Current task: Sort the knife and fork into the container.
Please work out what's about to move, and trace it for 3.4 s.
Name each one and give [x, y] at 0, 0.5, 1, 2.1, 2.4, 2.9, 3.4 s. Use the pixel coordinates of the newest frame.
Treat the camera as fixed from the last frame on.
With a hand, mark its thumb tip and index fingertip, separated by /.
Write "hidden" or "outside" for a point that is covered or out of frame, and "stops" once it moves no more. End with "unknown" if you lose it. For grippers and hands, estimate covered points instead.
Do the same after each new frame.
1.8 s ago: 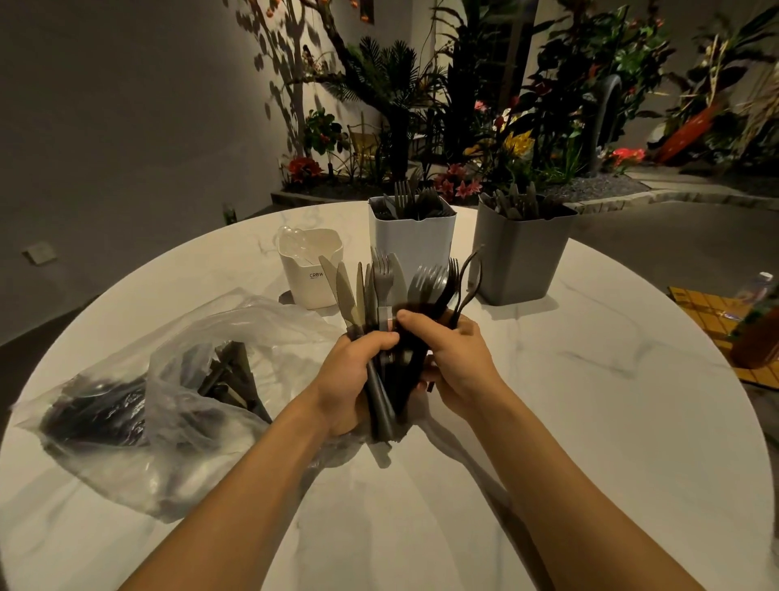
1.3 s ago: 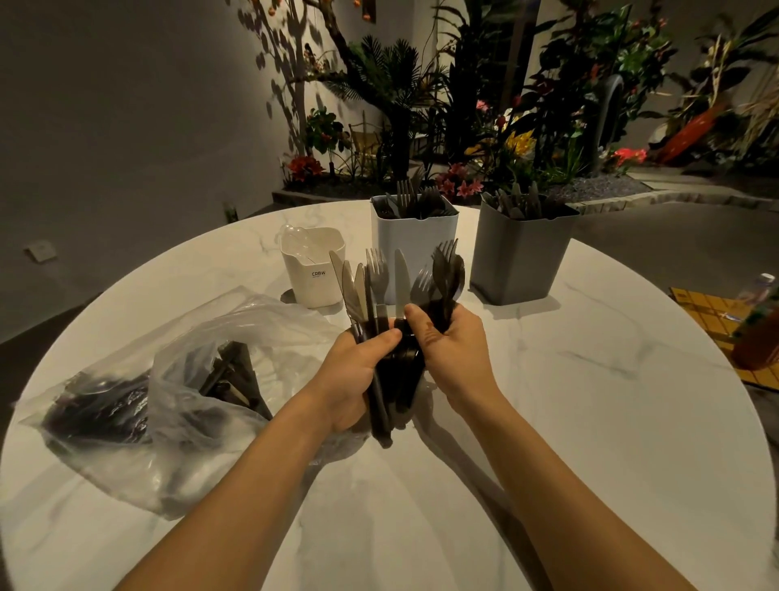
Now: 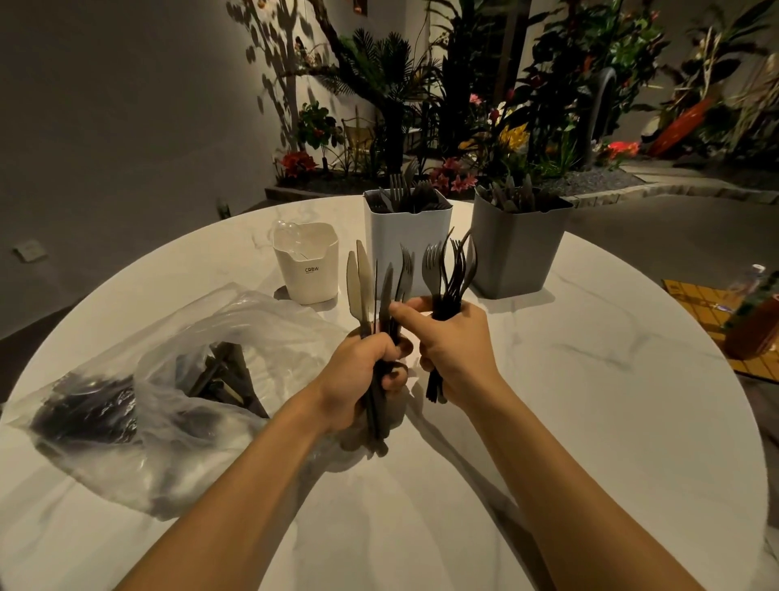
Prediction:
bunch of black forks: [446, 311] [438, 309] [457, 297] [469, 237] [495, 121] [465, 123] [445, 147]
bunch of black knives: [370, 336] [370, 336] [357, 332] [346, 265] [348, 216] [357, 188] [371, 182]
left hand: [400, 352]/[398, 356] [402, 331]/[421, 337] [381, 319]/[396, 331] [381, 258]/[375, 281] [376, 204]/[372, 226] [393, 190]/[380, 201] [410, 188]/[390, 193]
right hand: [395, 300]/[407, 308] [410, 302]/[406, 314] [439, 281]/[429, 283] [438, 218]/[430, 240] [463, 95]/[455, 128] [438, 99]/[439, 127] [417, 147]/[428, 164]

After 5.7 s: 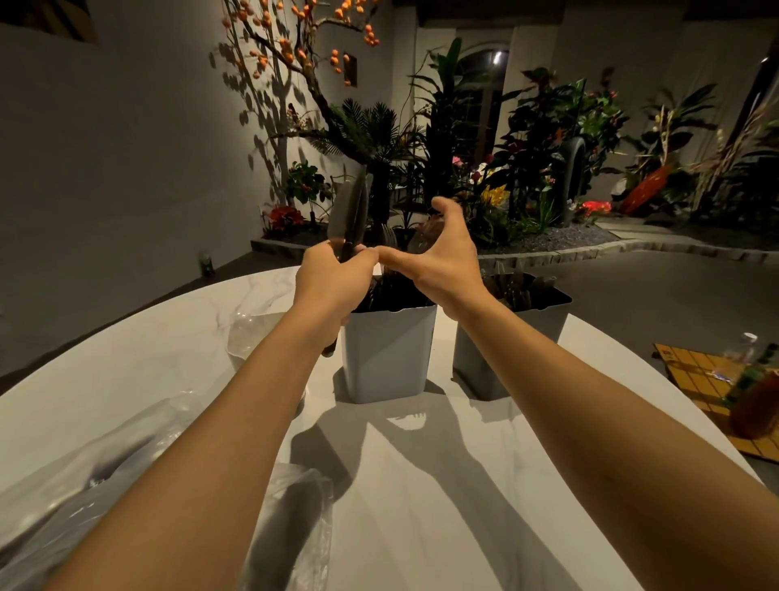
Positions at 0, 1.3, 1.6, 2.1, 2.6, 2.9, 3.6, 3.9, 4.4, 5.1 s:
bunch of black knives: [347, 250] [332, 274] [365, 293] [416, 400] [445, 363] [565, 237] [587, 236] [583, 239] [548, 268] [530, 274]
left hand: [370, 244]/[361, 248] [357, 280]/[351, 281] [388, 295]/[396, 306] [399, 393]/[427, 390] [449, 370]/[465, 388] [568, 289]/[544, 281] [540, 308]/[520, 273] [544, 321]/[515, 277] [534, 323]/[507, 269] [524, 325]/[480, 256]
right hand: [372, 249]/[428, 201] [381, 257]/[379, 271] [332, 269]/[341, 265] [377, 399]/[387, 415] [412, 364]/[430, 386] [544, 220]/[548, 255] [574, 209]/[576, 233] [576, 202]/[575, 232] [516, 280]/[537, 292] [511, 294]/[549, 272]

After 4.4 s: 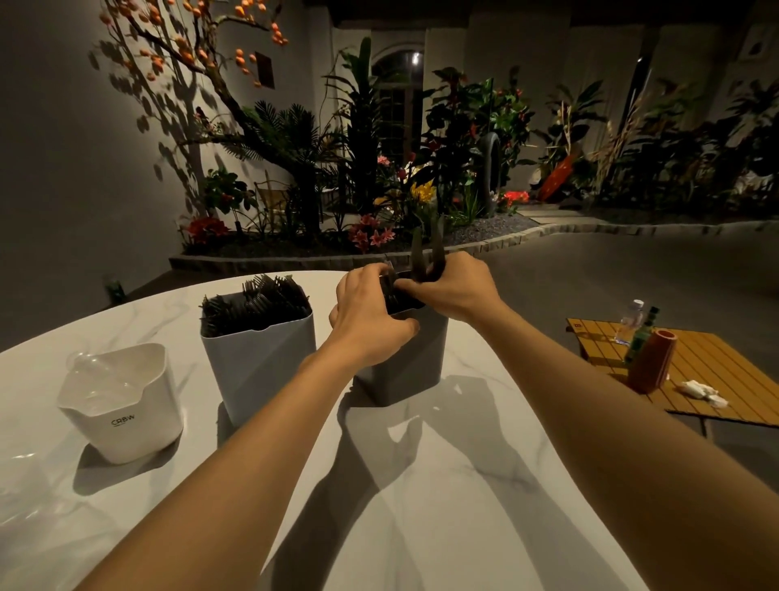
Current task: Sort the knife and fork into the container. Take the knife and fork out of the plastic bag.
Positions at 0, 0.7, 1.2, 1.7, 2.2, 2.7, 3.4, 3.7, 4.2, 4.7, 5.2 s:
bunch of black knives: [426, 266] [410, 273] hidden hidden hidden hidden hidden hidden hidden hidden hidden
clear plastic bag: [34, 524] [34, 524] [34, 524] [34, 524] outside outside outside outside outside outside outside
left hand: [416, 323]/[387, 270] [400, 327]/[354, 260] [315, 362]/[322, 351] outside outside outside outside outside outside outside outside
right hand: [396, 281]/[420, 290] [390, 296]/[431, 269] [409, 281]/[395, 260] outside outside outside outside outside outside outside outside

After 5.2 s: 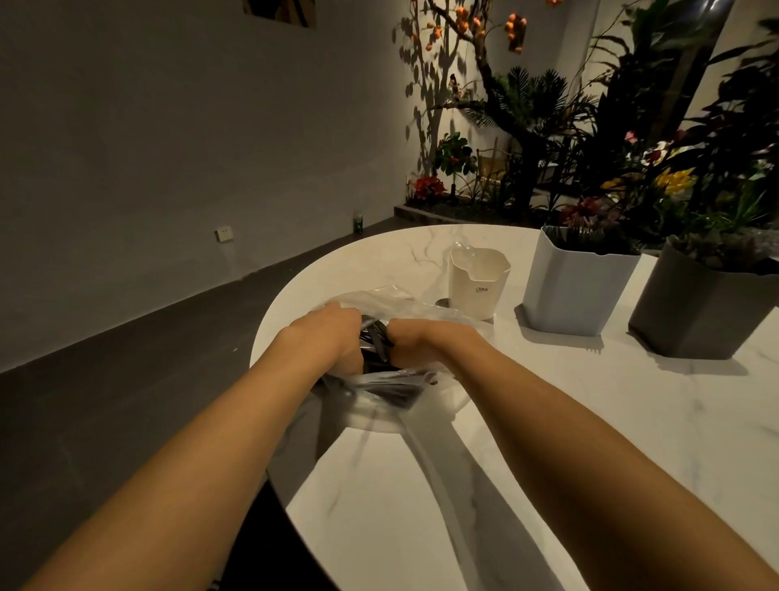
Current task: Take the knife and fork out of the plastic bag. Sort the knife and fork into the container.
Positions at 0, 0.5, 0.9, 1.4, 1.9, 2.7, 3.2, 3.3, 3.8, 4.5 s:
clear plastic bag: [377, 363] [382, 362] [373, 347] [368, 348] [359, 343] [372, 346] [375, 343] [373, 342] [375, 354] [375, 354]
mixed bunch of black forks and knives: [382, 346] [402, 337] [413, 338] [414, 339] [414, 326] [455, 358] [512, 389] [520, 389] [588, 388] [559, 362]
left hand: [351, 369]/[352, 344] [364, 359]/[360, 317] [419, 365]/[395, 364] [452, 394]/[429, 398] [448, 409]/[455, 377] [456, 431]/[433, 387] [440, 391]/[447, 405] [445, 375]/[457, 391] [652, 346]/[640, 384] [567, 328]/[583, 341]
right hand: [395, 352]/[391, 357] [400, 340]/[402, 349] [410, 345]/[409, 351] [414, 342]/[408, 348] [409, 323]/[400, 329] [458, 366]/[453, 370] [499, 398]/[492, 390] [509, 397]/[500, 387] [592, 396]/[571, 371] [548, 381]/[551, 348]

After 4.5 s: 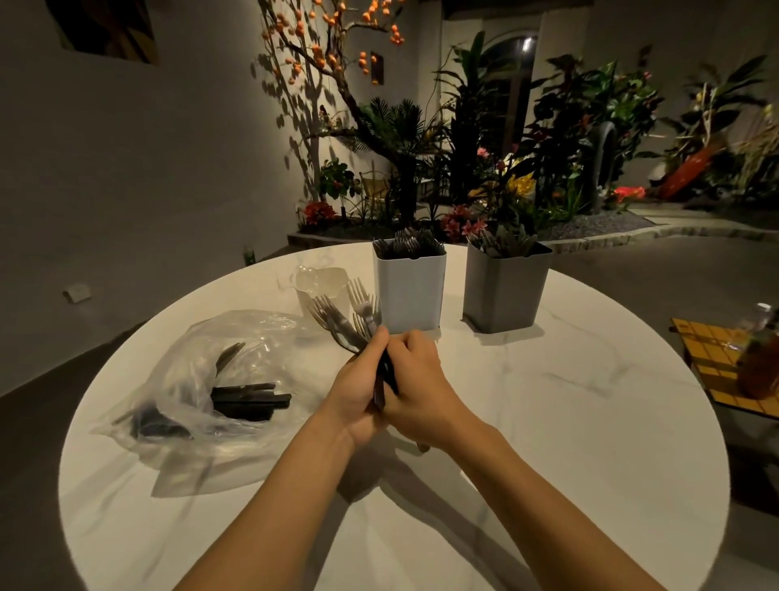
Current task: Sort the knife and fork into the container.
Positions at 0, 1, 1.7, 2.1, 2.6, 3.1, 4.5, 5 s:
mixed bunch of black forks and knives: [381, 359] [379, 369] stops
single black knife: hidden hidden hidden hidden hidden hidden [453, 483] [457, 465]
left hand: [380, 329]/[403, 336] [395, 339]/[411, 353] [398, 338]/[407, 352] [399, 335]/[412, 357] [382, 336]/[396, 337] [379, 335]/[387, 328] [383, 355]/[392, 343] [383, 353]/[391, 339]
right hand: [371, 379]/[372, 348] [414, 353]/[419, 337] [451, 324]/[440, 320] [409, 340]/[407, 340] [390, 346]/[397, 355] [365, 374]/[388, 341] [381, 386]/[414, 397] [427, 457]/[433, 448]

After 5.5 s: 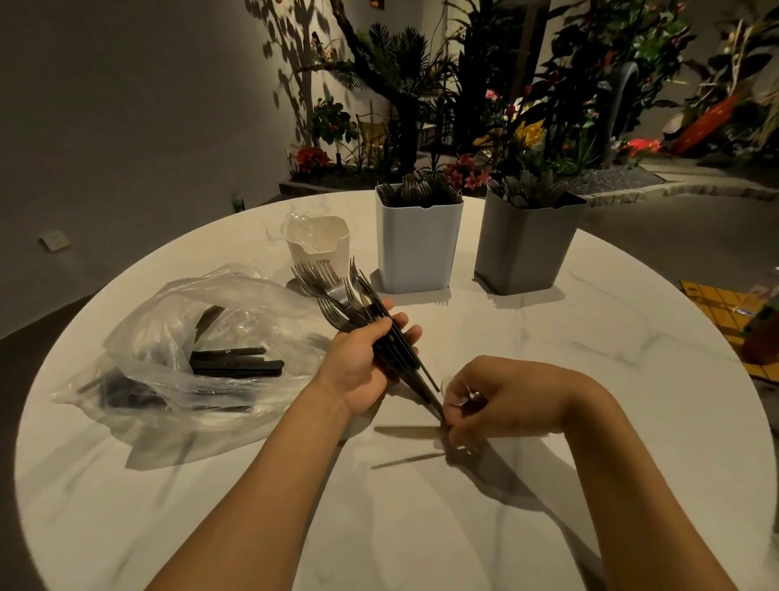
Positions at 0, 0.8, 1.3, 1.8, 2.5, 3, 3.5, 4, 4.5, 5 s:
mixed bunch of black forks and knives: [380, 336] [397, 346] [354, 300] [418, 321] [405, 329] [403, 328] [384, 316] [296, 294] [291, 290] [304, 298]
small clear plastic spoon: hidden hidden hidden hidden [463, 309] [462, 302] [446, 311] [385, 206] [329, 204] hidden
left hand: [389, 321]/[400, 306] [401, 313]/[423, 314] [358, 269]/[372, 269] [439, 294]/[460, 298] [428, 324]/[442, 348] [424, 311]/[449, 325] [405, 301]/[417, 327] [316, 277]/[328, 291] [306, 278]/[323, 302] [323, 284]/[333, 286]
right hand: [449, 435]/[457, 434] [407, 321]/[415, 308] [432, 317]/[411, 329] [458, 314]/[438, 336] [426, 306]/[420, 326] [435, 301]/[419, 312] [438, 305]/[423, 303] [370, 208]/[362, 227] [322, 209]/[331, 230] [337, 248]/[348, 250]

